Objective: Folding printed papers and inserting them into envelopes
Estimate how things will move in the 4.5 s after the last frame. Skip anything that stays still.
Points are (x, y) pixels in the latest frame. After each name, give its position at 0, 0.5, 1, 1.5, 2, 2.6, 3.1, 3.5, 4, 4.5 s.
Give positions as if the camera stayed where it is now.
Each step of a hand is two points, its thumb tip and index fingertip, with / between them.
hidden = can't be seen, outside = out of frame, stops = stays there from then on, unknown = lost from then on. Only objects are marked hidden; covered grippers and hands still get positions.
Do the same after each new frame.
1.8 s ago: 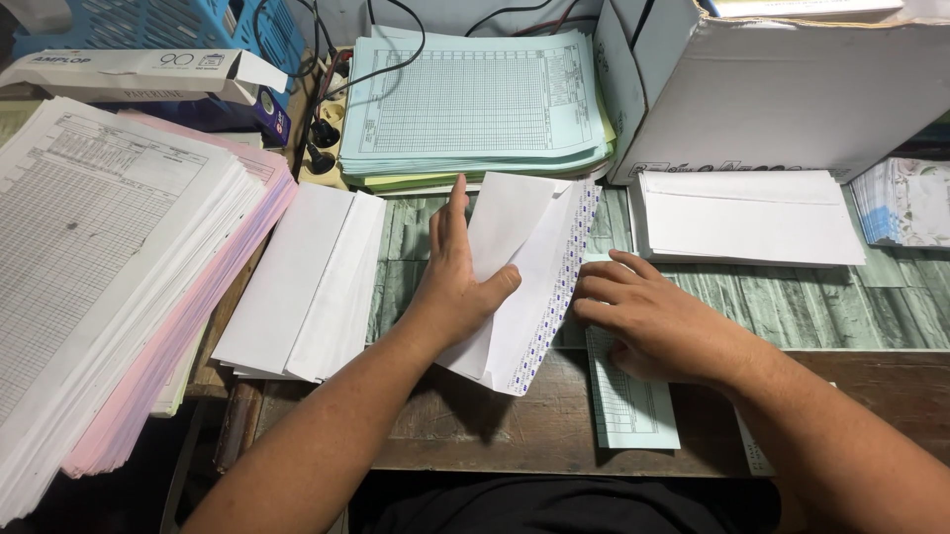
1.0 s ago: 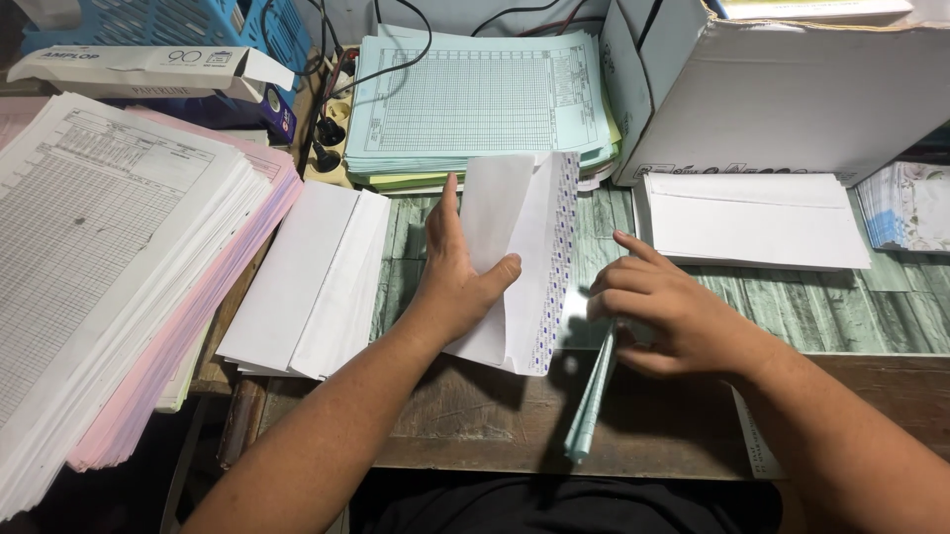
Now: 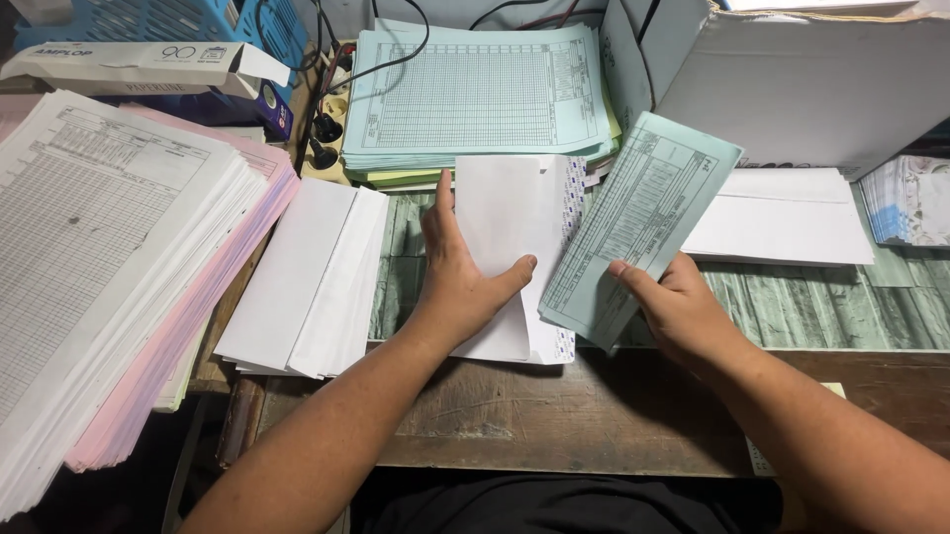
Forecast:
white envelope: (514, 258) (504, 259) (514, 260) (513, 257) (527, 258) (532, 280) (545, 290) (548, 286) (539, 286) (531, 286)
light green printed form: (641, 231) (587, 273) (586, 282) (592, 277) (597, 290) (600, 293) (601, 270) (606, 236) hidden hidden
left hand: (530, 268)/(442, 173) (535, 274)/(448, 176) (542, 283)/(454, 173) (541, 286)/(454, 172) (549, 291)/(465, 170) (520, 256)/(469, 191) (524, 265)/(507, 199) (520, 265)/(510, 196) (542, 287)/(492, 197) (557, 292)/(502, 205)
right hand: (617, 268)/(604, 240) (587, 294)/(576, 275) (586, 301)/(574, 294) (584, 293)/(588, 301) (607, 262)/(603, 270) (599, 279)/(598, 253) (580, 300)/(569, 253) (591, 285)/(585, 269) (608, 268)/(622, 220) (602, 270)/(574, 289)

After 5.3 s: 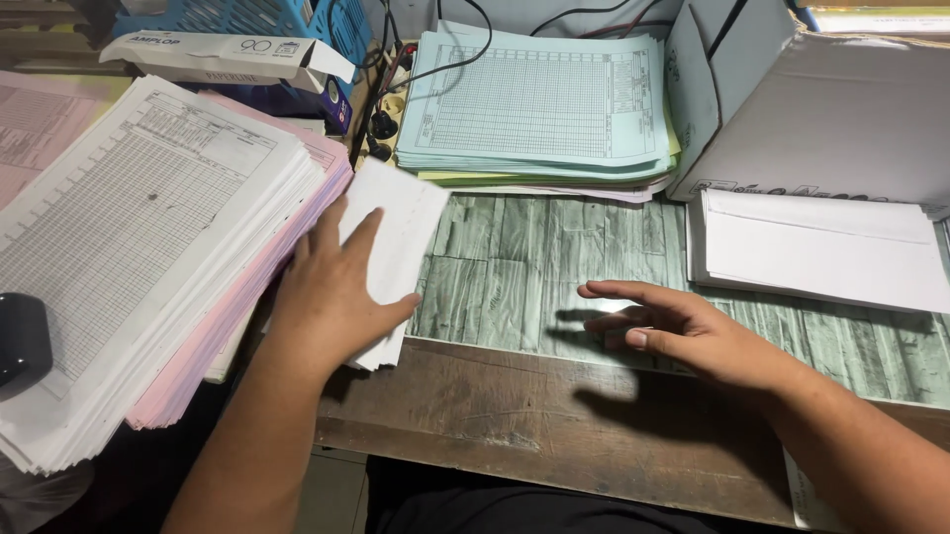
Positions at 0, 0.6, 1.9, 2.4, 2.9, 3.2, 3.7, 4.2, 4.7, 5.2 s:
light green printed form: (531, 101) (531, 101) (635, 318) (591, 363) (600, 355) (597, 353) (577, 361) (567, 350) stops
left hand: (416, 308)/(378, 218) (402, 314)/(358, 235) (444, 295)/(458, 234) (498, 253)/(490, 180) (537, 386)/(569, 325) (531, 383)/(595, 331) (540, 380)/(602, 346) (554, 378)/(584, 308) stops
right hand: (629, 334)/(592, 281) (623, 211)/(607, 190) (887, 328)/(894, 301) (726, 325)/(759, 206) (727, 322)/(784, 197) (723, 325)/(781, 207) (680, 369)/(658, 338) (634, 384)/(620, 344) (625, 392)/(611, 344) (619, 396)/(607, 343)

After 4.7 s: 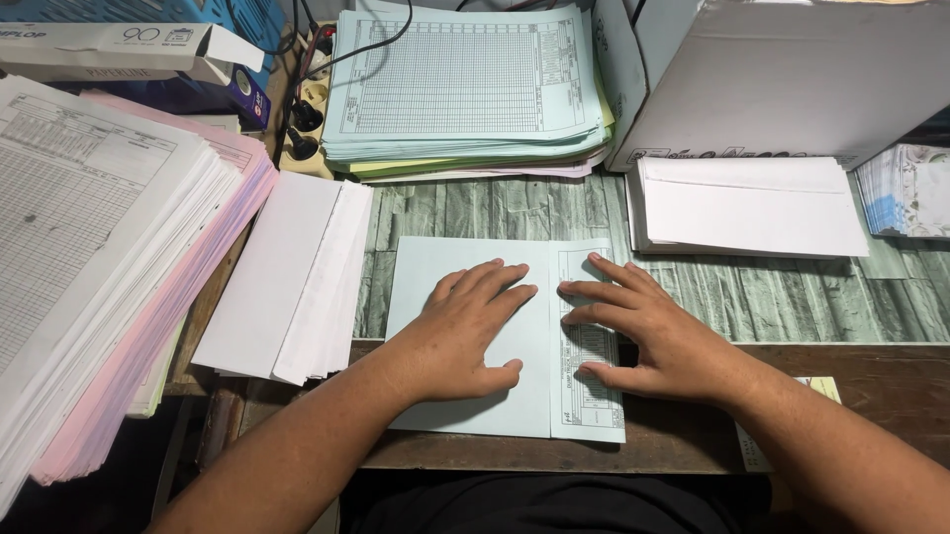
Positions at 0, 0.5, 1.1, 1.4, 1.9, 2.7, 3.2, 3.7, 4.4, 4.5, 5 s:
left hand: (513, 368)/(528, 293) (514, 370)/(530, 294) (550, 379)/(547, 285) (565, 413)/(552, 284) (566, 424)/(550, 282) (569, 411)/(552, 282) (568, 412)/(549, 281) (567, 415)/(549, 279) (567, 421)/(549, 277) stops
right hand: (579, 372)/(562, 326) (574, 377)/(558, 324) (572, 379)/(556, 322) (572, 380)/(557, 323) (572, 381)/(558, 323) (573, 379)/(557, 323) (571, 380)/(554, 321) (572, 381)/(555, 321) (568, 379)/(562, 289) (571, 364)/(573, 273) (599, 407)/(595, 297)

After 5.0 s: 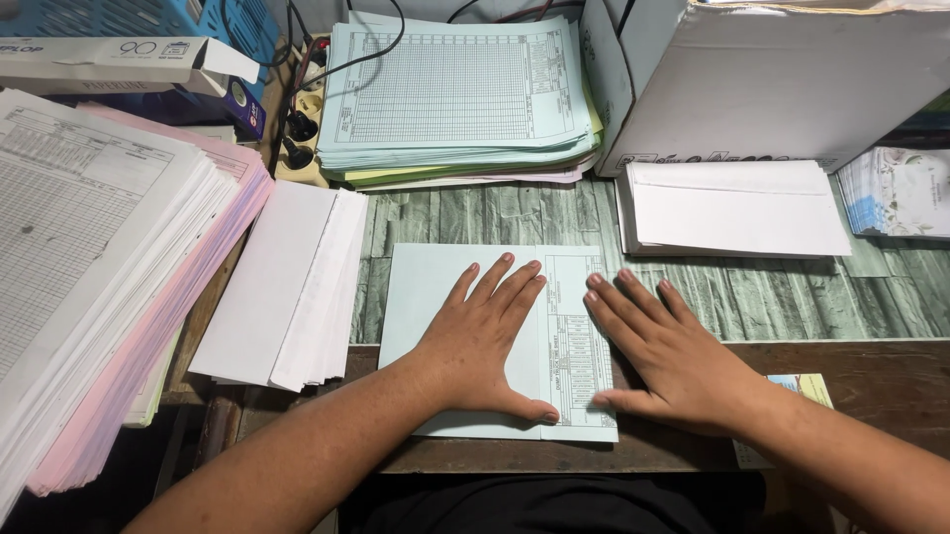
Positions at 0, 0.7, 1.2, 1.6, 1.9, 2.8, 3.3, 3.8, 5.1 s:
light green printed form: (515, 341) (515, 341) (514, 341) (515, 340) (516, 339) (561, 239) (531, 287) (548, 322) (514, 331)
left hand: (558, 424)/(542, 278) (555, 423)/(542, 276) (555, 423)/(542, 273) (555, 423)/(543, 275) (562, 418)/(543, 276) (514, 292)/(447, 183) (402, 384)/(358, 239) (520, 373)/(527, 321) (522, 370)/(521, 281)
right hand: (593, 408)/(587, 299) (608, 402)/(594, 311) (600, 442)/(597, 335) (644, 519)/(644, 479) (596, 320)/(593, 261) (660, 281)/(669, 235) (636, 315)/(616, 319) (621, 332)/(608, 271) (570, 363)/(565, 303)

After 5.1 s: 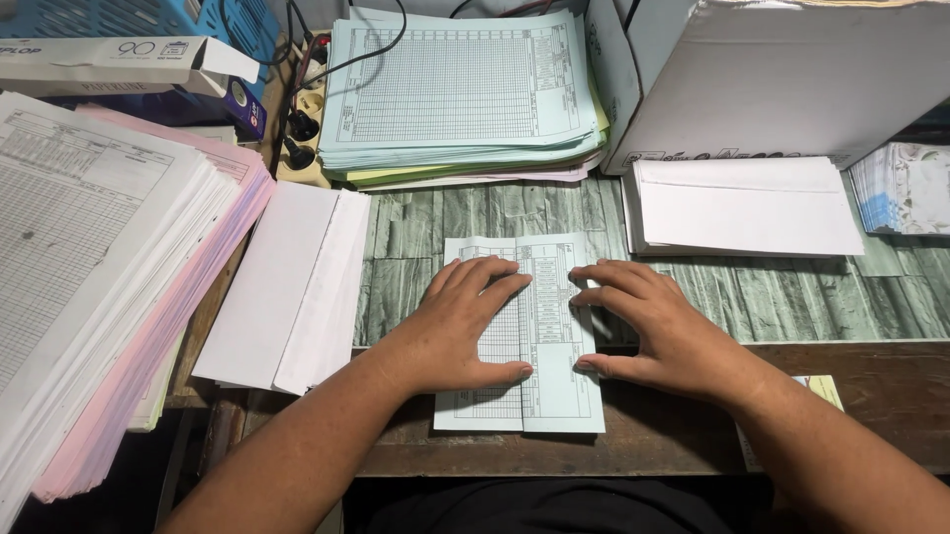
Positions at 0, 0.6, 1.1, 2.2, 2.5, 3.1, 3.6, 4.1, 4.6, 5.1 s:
light green printed form: (520, 334) (506, 330) (505, 330) (505, 331) (509, 329) (507, 330) (507, 332) (506, 332) (512, 332) (533, 295)
left hand: (528, 374)/(526, 283) (519, 366)/(518, 282) (522, 364)/(523, 280) (525, 373)/(520, 281) (527, 392)/(521, 280) (527, 397)/(520, 279) (526, 401)/(522, 274) (516, 425)/(522, 271) (527, 441)/(533, 258) (531, 409)/(518, 225)
right hand: (577, 366)/(571, 305) (566, 371)/(565, 298) (571, 373)/(571, 298) (569, 370)/(566, 289) (565, 339)/(559, 270) (551, 368)/(563, 263) (582, 478)/(572, 337) (618, 464)/(607, 435) (561, 323)/(563, 232) (579, 301)/(599, 213)

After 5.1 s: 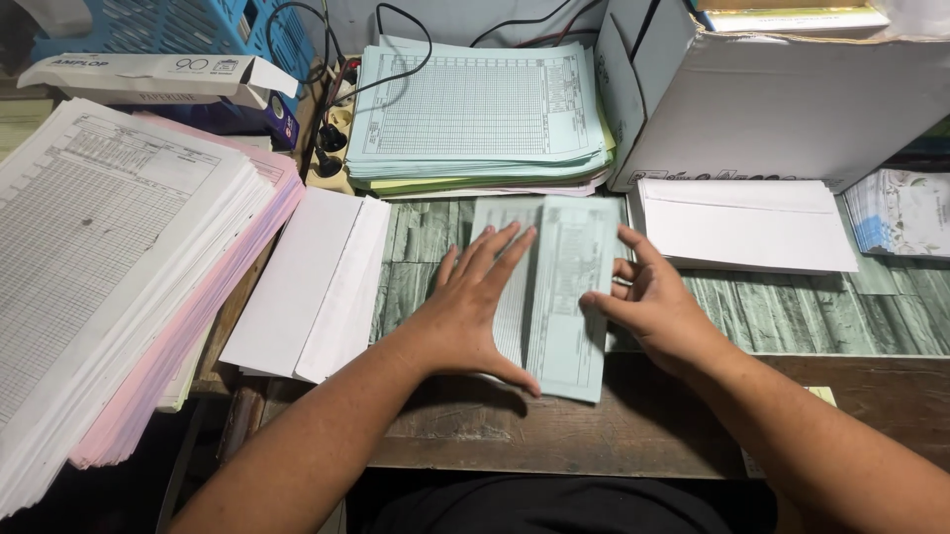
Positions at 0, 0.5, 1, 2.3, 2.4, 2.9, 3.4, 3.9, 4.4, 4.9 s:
light green printed form: (543, 295) (544, 280) (513, 317) (541, 324) (542, 326) (542, 334) stops
left hand: (538, 401)/(531, 228) (415, 215)/(488, 208) (490, 289)/(461, 249) (536, 336)/(538, 277) (537, 337)/(539, 276) (537, 346)/(539, 278) stops
right hand: (586, 303)/(607, 222) (604, 313)/(615, 303) (594, 315)/(575, 295) (582, 331)/(579, 270) (582, 331)/(578, 270) (580, 331)/(576, 268) (576, 340)/(574, 272) (577, 340)/(572, 273) (575, 339)/(572, 269) (574, 355)/(572, 272)

